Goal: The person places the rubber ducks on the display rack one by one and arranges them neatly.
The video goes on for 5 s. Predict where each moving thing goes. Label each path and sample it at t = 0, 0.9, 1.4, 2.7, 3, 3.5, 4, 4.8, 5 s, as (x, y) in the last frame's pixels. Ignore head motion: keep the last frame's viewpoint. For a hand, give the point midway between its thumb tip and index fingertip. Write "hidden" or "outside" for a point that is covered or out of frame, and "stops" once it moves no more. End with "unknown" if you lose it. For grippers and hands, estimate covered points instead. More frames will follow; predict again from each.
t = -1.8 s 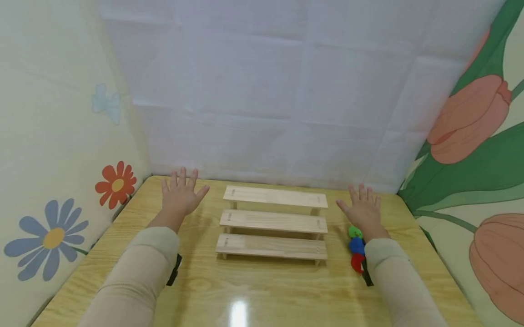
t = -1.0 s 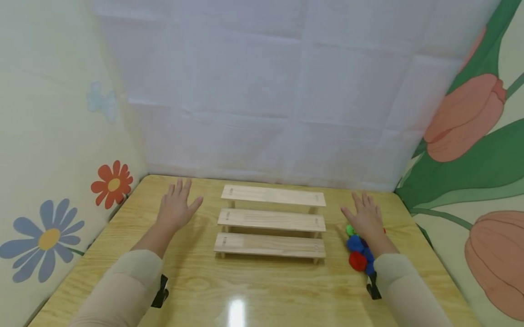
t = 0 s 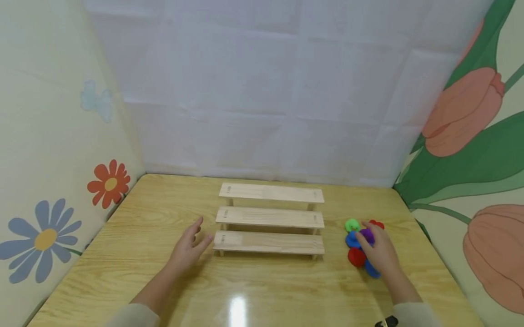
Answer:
red rubber duck: (356, 257) (356, 257) (356, 257) (353, 255) (352, 249) (350, 238) (334, 227) (303, 206) (295, 201)
left hand: (191, 224) (203, 236) stops
right hand: (341, 225) (339, 246) (340, 254) (332, 252) (333, 247) (331, 236) (316, 223) (286, 204) (278, 199)

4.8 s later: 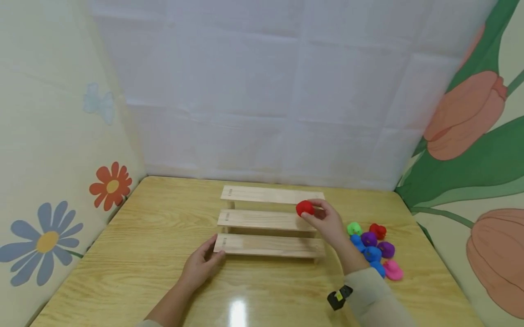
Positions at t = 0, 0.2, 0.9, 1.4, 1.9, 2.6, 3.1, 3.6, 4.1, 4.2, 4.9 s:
red rubber duck: (305, 209) (296, 204) (272, 193) (258, 192) (253, 191) stops
right hand: (287, 207) (279, 202) (254, 190) (240, 189) (233, 189) (231, 189) (236, 188) (249, 191) (263, 196) (266, 198) (299, 210)

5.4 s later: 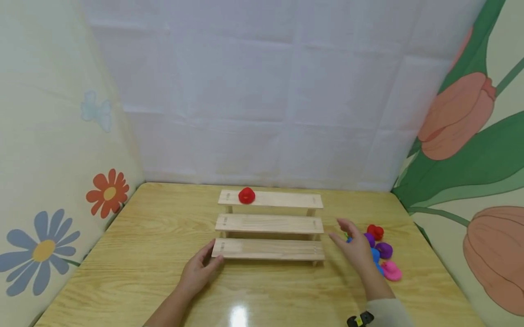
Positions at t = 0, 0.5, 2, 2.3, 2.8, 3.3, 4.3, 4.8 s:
blue rubber duck: (350, 240) (350, 240) (352, 241) (347, 242) (344, 242) (344, 241) (339, 221) (329, 206)
right hand: (315, 223) (327, 231) (331, 237) (326, 236) (321, 236) (323, 235) (320, 214) (312, 201)

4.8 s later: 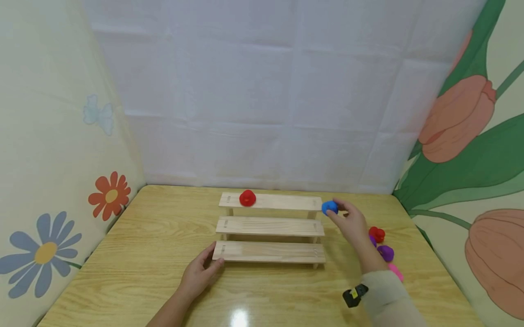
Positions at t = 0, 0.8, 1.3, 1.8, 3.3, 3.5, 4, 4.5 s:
blue rubber duck: (330, 208) (300, 198) (286, 200) (280, 199) stops
right hand: (312, 203) (283, 194) (268, 194) (263, 194) (280, 197) (289, 200) (315, 211) (339, 227)

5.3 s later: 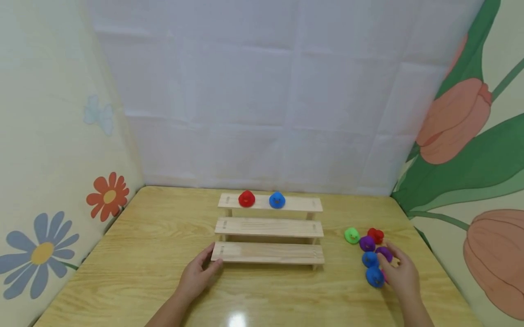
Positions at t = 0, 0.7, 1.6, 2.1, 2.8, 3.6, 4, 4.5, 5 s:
pink rubber duck: (394, 275) (394, 275) (393, 271) (395, 272) (397, 261) (361, 223) (343, 211) (321, 203) (307, 202)
right hand: (364, 246) (370, 261) (369, 264) (372, 264) (375, 253) (342, 220) (325, 210) (304, 202) (289, 200)

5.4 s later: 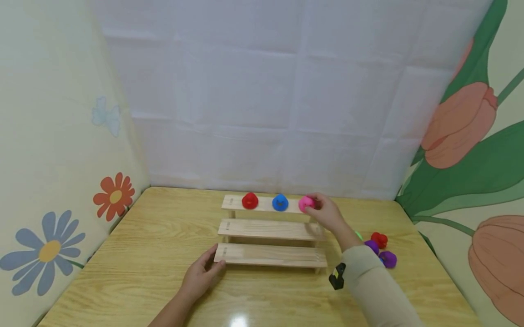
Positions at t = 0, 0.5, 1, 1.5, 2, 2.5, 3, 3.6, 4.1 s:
right hand: (288, 201) (286, 199) (289, 197) (303, 200) (316, 204) (329, 211) (343, 222) (352, 234) (356, 245)

